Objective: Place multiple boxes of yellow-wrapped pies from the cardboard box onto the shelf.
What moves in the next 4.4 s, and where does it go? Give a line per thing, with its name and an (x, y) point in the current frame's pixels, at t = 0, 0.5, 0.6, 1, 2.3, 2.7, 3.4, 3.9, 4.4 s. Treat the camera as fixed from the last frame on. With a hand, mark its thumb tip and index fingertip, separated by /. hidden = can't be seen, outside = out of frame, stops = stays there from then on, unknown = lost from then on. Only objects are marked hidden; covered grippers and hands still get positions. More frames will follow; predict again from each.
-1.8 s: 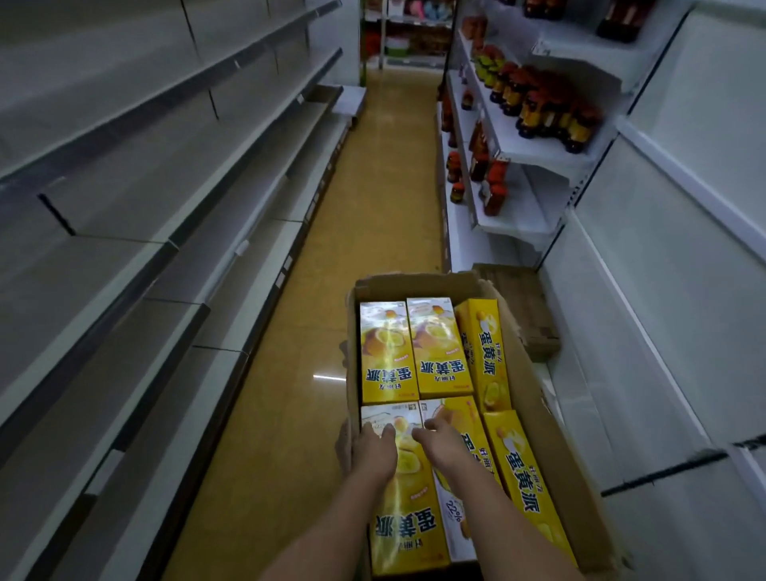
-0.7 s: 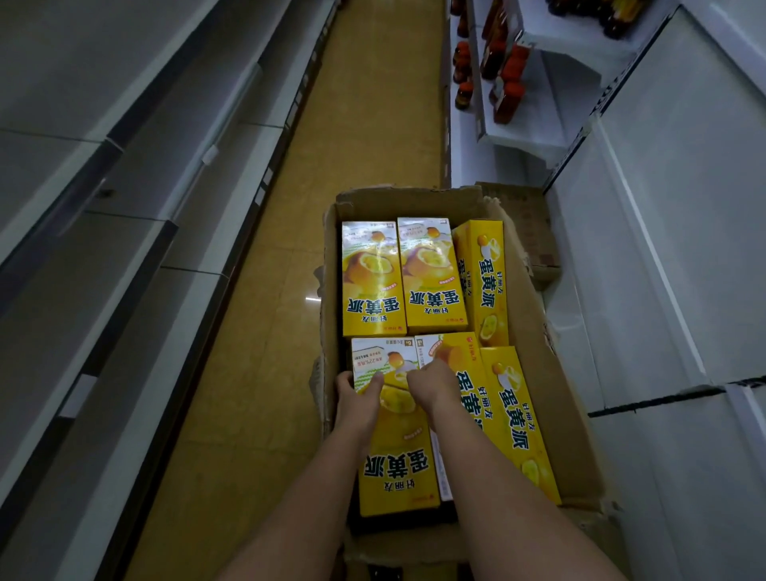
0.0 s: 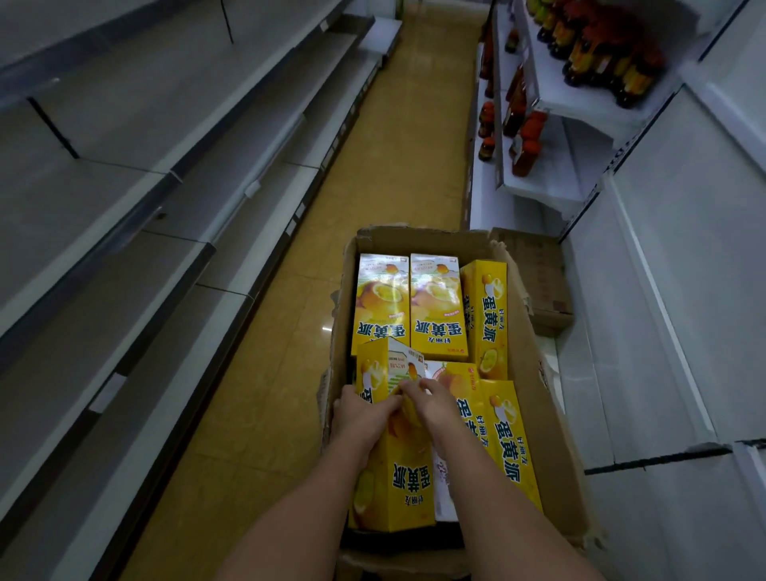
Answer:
yellow egg-yolk pie box: (393, 437) (417, 377) (405, 366) (259, 355) outside outside outside outside outside
left hand: (411, 391)/(374, 393) (372, 331)/(379, 332) (382, 316)/(377, 333) (225, 302)/(250, 325) outside outside outside outside outside
right hand: (398, 376)/(412, 377) (412, 330)/(394, 348) (413, 312)/(389, 327) (273, 301)/(302, 316) outside outside outside outside outside

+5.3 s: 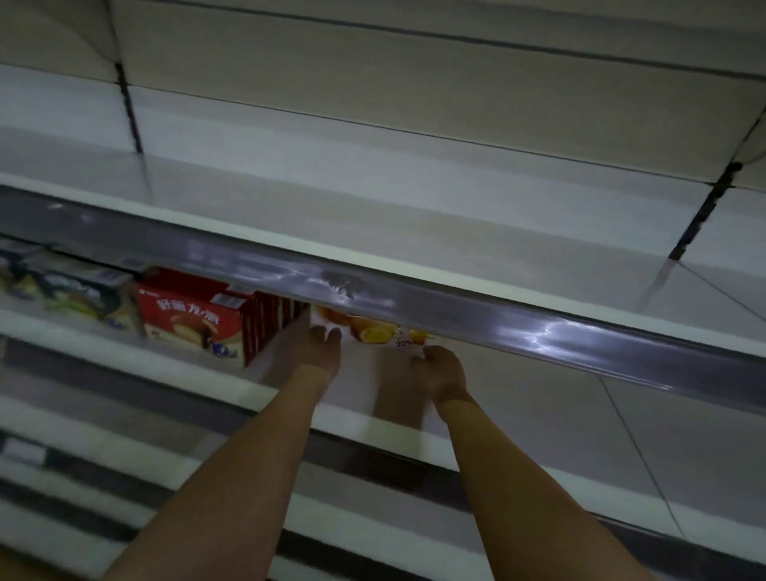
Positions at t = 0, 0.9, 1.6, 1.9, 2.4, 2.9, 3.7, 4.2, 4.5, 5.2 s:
yellow egg-yolk pie box: (373, 328) (384, 304) stops
left hand: (333, 325)/(327, 331) (11, 540)/(53, 557) unknown
right hand: (418, 355)/(414, 355) (195, 440)/(197, 413) outside unknown

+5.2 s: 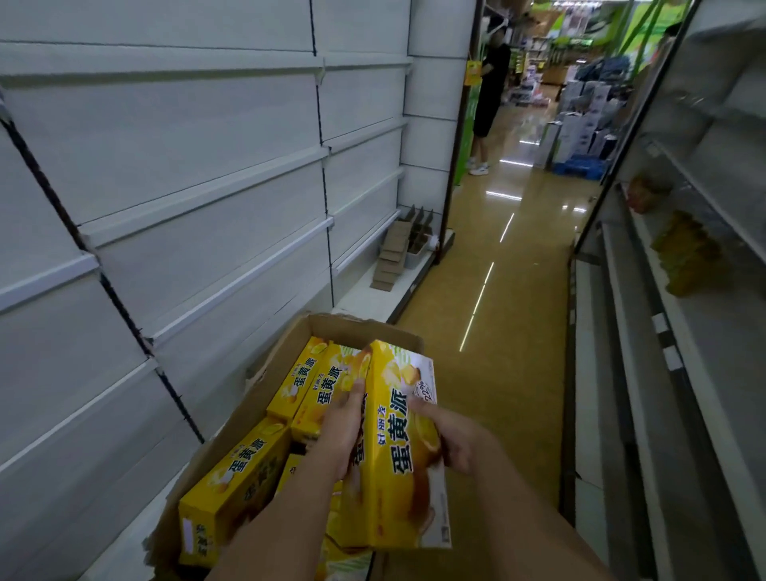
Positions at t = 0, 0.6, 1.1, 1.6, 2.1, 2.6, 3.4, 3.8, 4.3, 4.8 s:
yellow egg-yolk pie box: (397, 446) (428, 455) (559, 508) outside outside outside outside outside outside outside
left hand: (362, 366)/(368, 390) (477, 440)/(467, 382) (533, 428)/(468, 390) outside outside outside outside outside outside outside
right hand: (400, 401)/(397, 420) (476, 452)/(518, 397) (616, 577)/(658, 554) outside unknown

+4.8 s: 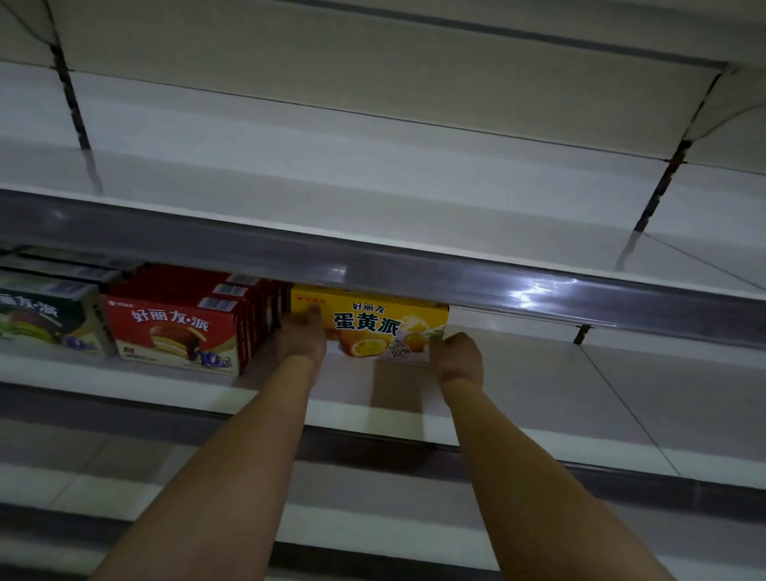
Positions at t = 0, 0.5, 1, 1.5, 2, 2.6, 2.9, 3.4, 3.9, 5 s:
left hand: (311, 304)/(296, 312) (323, 328)/(315, 335) (237, 491)/(267, 511) outside unknown
right hand: (438, 334)/(439, 350) (439, 334)/(429, 351) (387, 386)/(376, 404) outside outside unknown

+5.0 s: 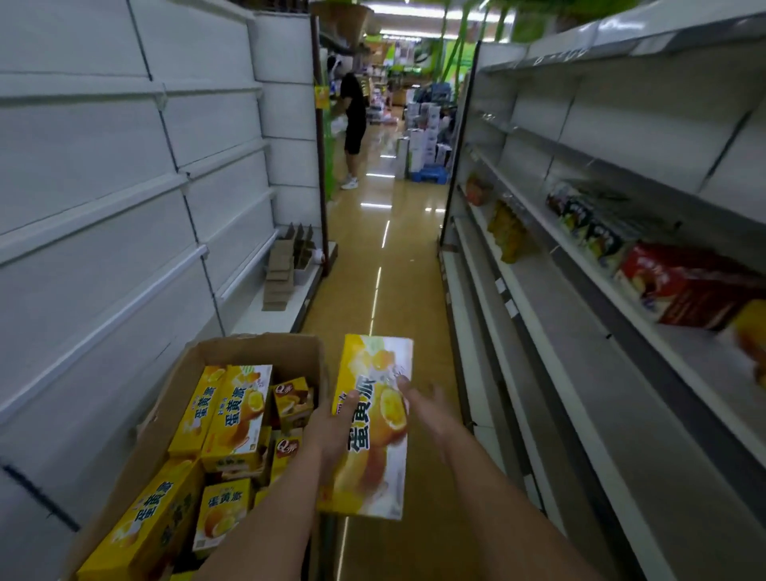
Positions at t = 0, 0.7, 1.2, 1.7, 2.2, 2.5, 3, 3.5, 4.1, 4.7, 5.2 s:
yellow egg-yolk pie box: (371, 425) (511, 447) (675, 441) outside outside (763, 384) outside outside outside outside outside
left hand: (361, 381)/(350, 390) (482, 397)/(445, 348) (610, 384)/(583, 377) (718, 349)/(679, 337) (757, 318)/(707, 322) (744, 310)/(698, 307) (750, 315)/(707, 300) (764, 333)/(723, 301) (762, 331)/(720, 303) (715, 311)/(706, 321) (624, 312)/(609, 326)
right hand: (396, 374)/(423, 379) (542, 452)/(573, 438) (763, 462)/outside outside outside outside outside outside outside outside (765, 375)/(745, 384)

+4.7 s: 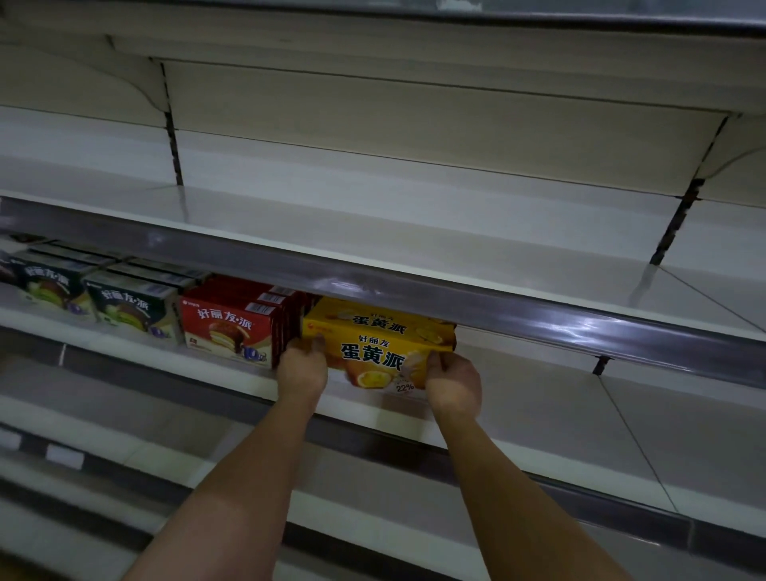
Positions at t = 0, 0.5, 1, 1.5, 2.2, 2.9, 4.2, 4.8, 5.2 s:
left hand: (315, 335)/(310, 344) (262, 410)/(251, 427) (127, 579)/outside outside unknown
right hand: (439, 348)/(427, 363) (399, 378)/(390, 392) (299, 468)/(299, 497) outside unknown

